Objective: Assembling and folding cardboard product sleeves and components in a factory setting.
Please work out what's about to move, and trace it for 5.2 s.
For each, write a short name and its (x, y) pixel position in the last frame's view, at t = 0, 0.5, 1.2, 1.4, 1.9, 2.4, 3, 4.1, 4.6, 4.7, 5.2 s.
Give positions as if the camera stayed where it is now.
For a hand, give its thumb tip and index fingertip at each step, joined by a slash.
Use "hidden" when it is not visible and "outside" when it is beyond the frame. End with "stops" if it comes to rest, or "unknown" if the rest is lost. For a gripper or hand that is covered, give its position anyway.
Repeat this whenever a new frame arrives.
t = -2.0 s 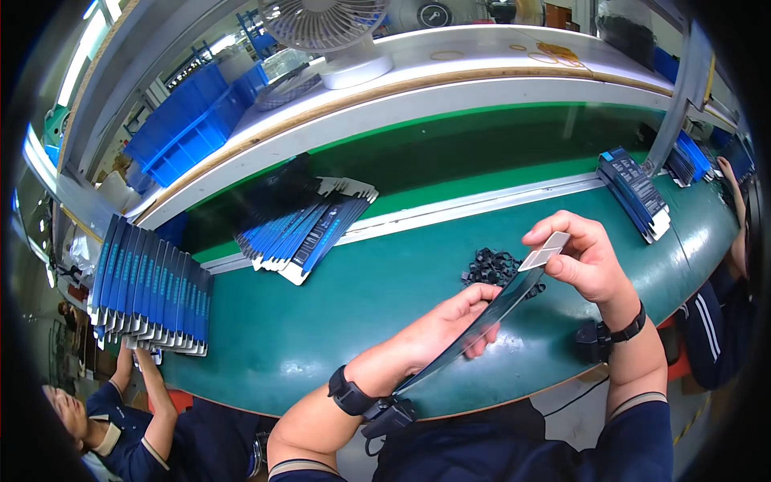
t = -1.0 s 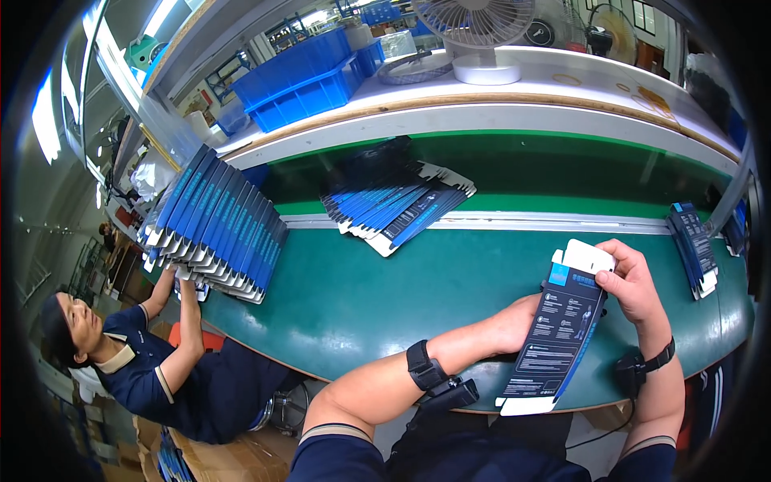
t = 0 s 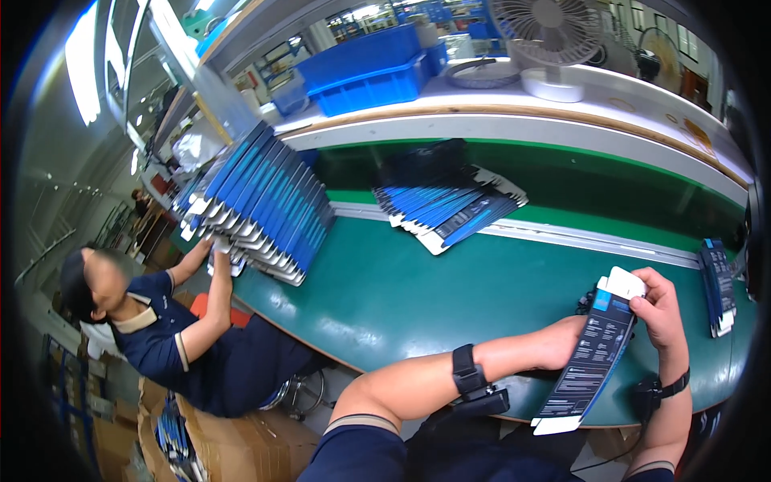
dark blue printed cardboard sleeve: (595, 355) (595, 358) (599, 360) (601, 361) (599, 364) (597, 367) (594, 371) (599, 367) (593, 379) (594, 380) (599, 381)
left hand: (608, 350)/(618, 337) (609, 352)/(625, 328) (612, 349)/(614, 348) (612, 353)/(612, 348) (610, 355)/(609, 351) (608, 360)/(608, 352) (610, 350)/(613, 342) (609, 343)/(612, 329) (604, 334)/(605, 323) (604, 332)/(607, 323) (605, 327)/(614, 328)
right hand: (631, 301)/(627, 284) (630, 300)/(625, 285) (627, 305)/(622, 288) (627, 306)/(622, 289) (626, 306)/(622, 289) (622, 309)/(616, 291) (624, 313)/(618, 296) (622, 313)/(617, 294) (621, 314)/(615, 298) stops

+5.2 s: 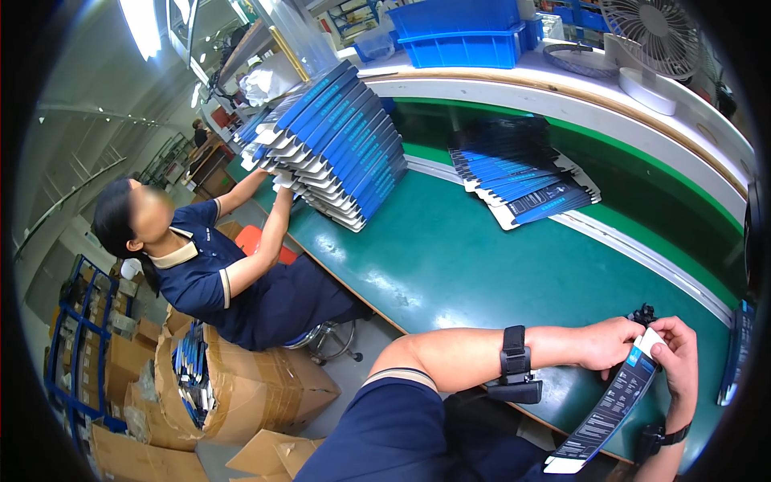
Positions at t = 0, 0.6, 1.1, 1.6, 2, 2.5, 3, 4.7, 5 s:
dark blue printed cardboard sleeve: (616, 404) (606, 407) (599, 407) (591, 399) stops
left hand: (638, 350)/(645, 354) (619, 362)/(634, 353) (605, 358)/(618, 349) (594, 347)/(605, 339) (587, 346)/(600, 339) (593, 350)/(596, 346) stops
right hand: (652, 346)/(652, 329) (641, 348)/(638, 327) (632, 344)/(629, 324) (628, 341)/(626, 318) (628, 343)/(625, 321) stops

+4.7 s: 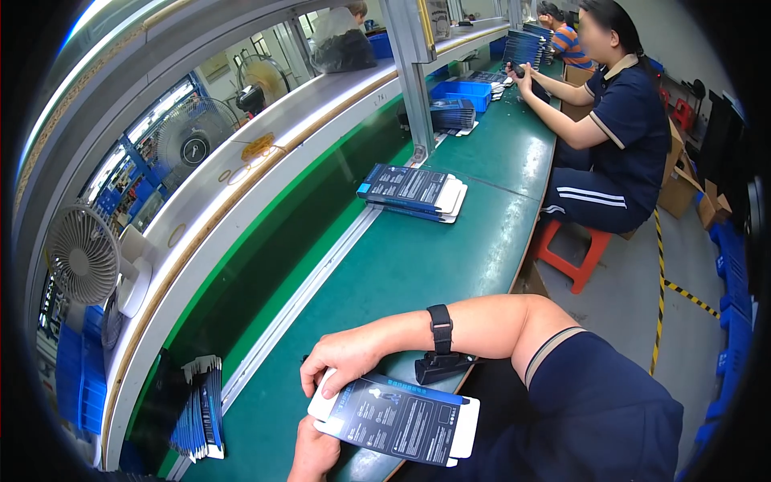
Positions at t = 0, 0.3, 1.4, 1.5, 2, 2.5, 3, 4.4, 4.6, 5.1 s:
dark blue printed cardboard sleeve: (394, 418) (394, 416) (368, 423) (368, 421) (366, 425) (373, 424) (375, 420) (370, 401) (368, 405) (347, 419)
black plastic hang hook: hidden hidden hidden hidden hidden hidden hidden (322, 366) (321, 367) (299, 382)
left hand: (342, 419)/(346, 407) (341, 417)/(345, 405) (276, 392)/(295, 378) (273, 389)/(294, 375) (298, 395)/(294, 382) (305, 394)/(302, 382) (306, 393)/(303, 382) (311, 391)/(314, 381) (307, 391)/(313, 380) (288, 393)/(297, 386)
right hand: (330, 398)/(313, 393) (331, 396)/(314, 391) (308, 383)/(291, 376) (310, 381)/(292, 375) (307, 383)/(291, 378) (315, 384)/(298, 378) (318, 382)/(297, 374) (313, 360)/(303, 353) (314, 358)/(305, 353) (328, 318)/(322, 313)

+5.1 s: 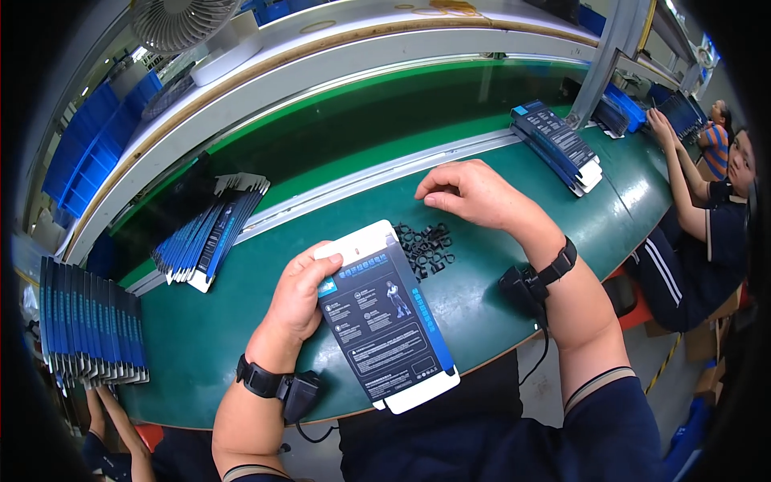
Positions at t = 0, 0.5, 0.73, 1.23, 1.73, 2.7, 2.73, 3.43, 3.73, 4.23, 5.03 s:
dark blue printed cardboard sleeve: (383, 319) (381, 315) (384, 313) (403, 309) (411, 296) (380, 278) (381, 279) (400, 289) (401, 288) (401, 287) (385, 294)
left hand: (339, 256)/(351, 253) (337, 251)/(350, 246) (339, 249)/(350, 247) (362, 244)/(372, 252) (370, 235)/(379, 238) (308, 223)/(334, 222) (307, 225)/(334, 224) (332, 240)/(352, 229) (333, 239)/(352, 229) (335, 242)/(352, 231) (343, 250)/(351, 225)
right hand: (429, 202)/(423, 195) (411, 233)/(400, 220) (413, 232)/(410, 222) (428, 205)/(422, 202) (431, 166)/(424, 160) (376, 197)/(379, 190) (369, 202)/(372, 195) (357, 223)/(365, 214) (360, 228)/(366, 220) (359, 226)/(366, 220) (339, 241)/(347, 219)

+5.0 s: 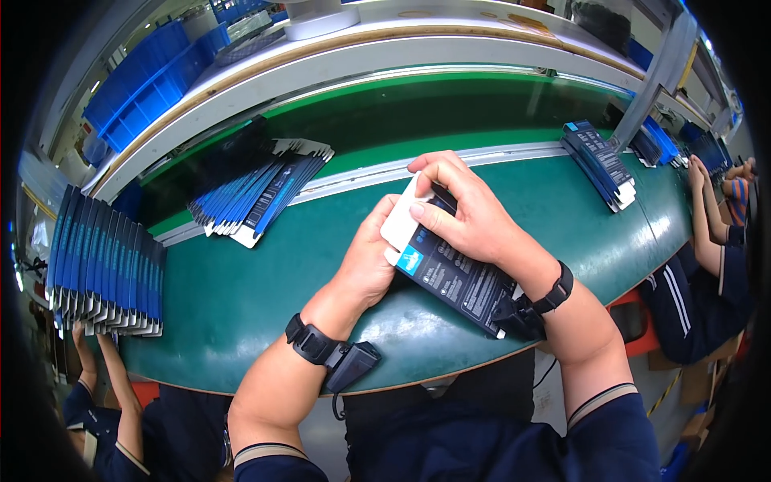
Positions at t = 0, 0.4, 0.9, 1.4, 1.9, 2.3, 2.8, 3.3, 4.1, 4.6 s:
dark blue printed cardboard sleeve: (451, 265) (429, 254) (421, 224) (415, 226) (400, 212) (415, 197) (404, 217) (412, 231) (394, 255) (401, 266)
small black square plastic clip: hidden (383, 191) (419, 133) (416, 131) (393, 118) (406, 111) (385, 137) (379, 152) (371, 171) hidden
left hand: (417, 218)/(424, 197) (386, 189)/(408, 177) (384, 201)/(441, 200) (376, 245)/(457, 218) (381, 217)/(436, 195) (394, 208)/(400, 172) (379, 201)/(345, 145) (368, 195)/(344, 167) (360, 190)/(331, 137) (358, 189)/(344, 150)
right hand: (416, 208)/(425, 189) (424, 198)/(413, 160) (445, 161)/(445, 128) (443, 160)/(439, 132) (436, 159)/(417, 150) (447, 151)/(424, 153) (424, 173)/(408, 173) (427, 175)/(424, 148) (410, 194)/(409, 171) (407, 199)/(407, 160)

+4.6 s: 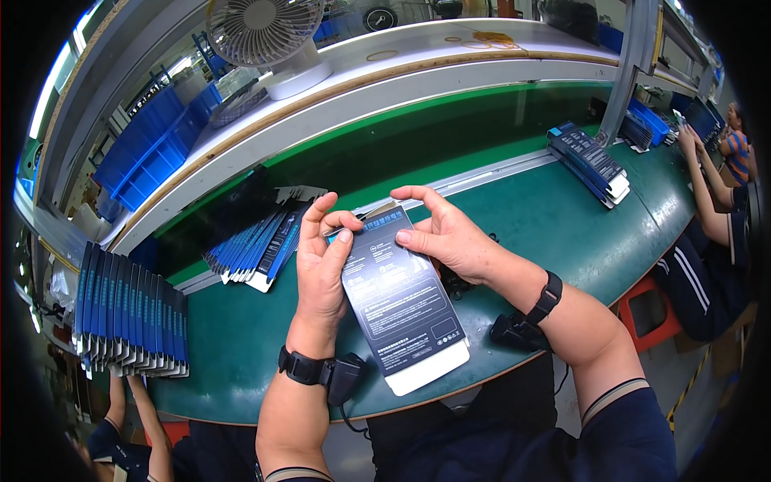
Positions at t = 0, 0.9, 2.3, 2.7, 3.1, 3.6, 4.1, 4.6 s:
dark blue printed cardboard sleeve: (400, 296) (407, 298) (425, 303) (392, 222) (387, 233) (389, 233) (378, 229) (394, 209)
left hand: (351, 232)/(336, 197) (353, 240)/(339, 200) (351, 233)/(358, 189) (401, 274)/(378, 200) (398, 274)/(380, 205) (398, 275)/(395, 209) (391, 267)/(380, 204) (393, 259)/(366, 195)
right hand: (397, 236)/(396, 197) (400, 235)/(397, 205) (440, 225)/(425, 205) (432, 188)/(425, 170) (430, 191)/(419, 178) (435, 194)/(423, 183) (408, 222)/(402, 174) (427, 191)/(430, 143)

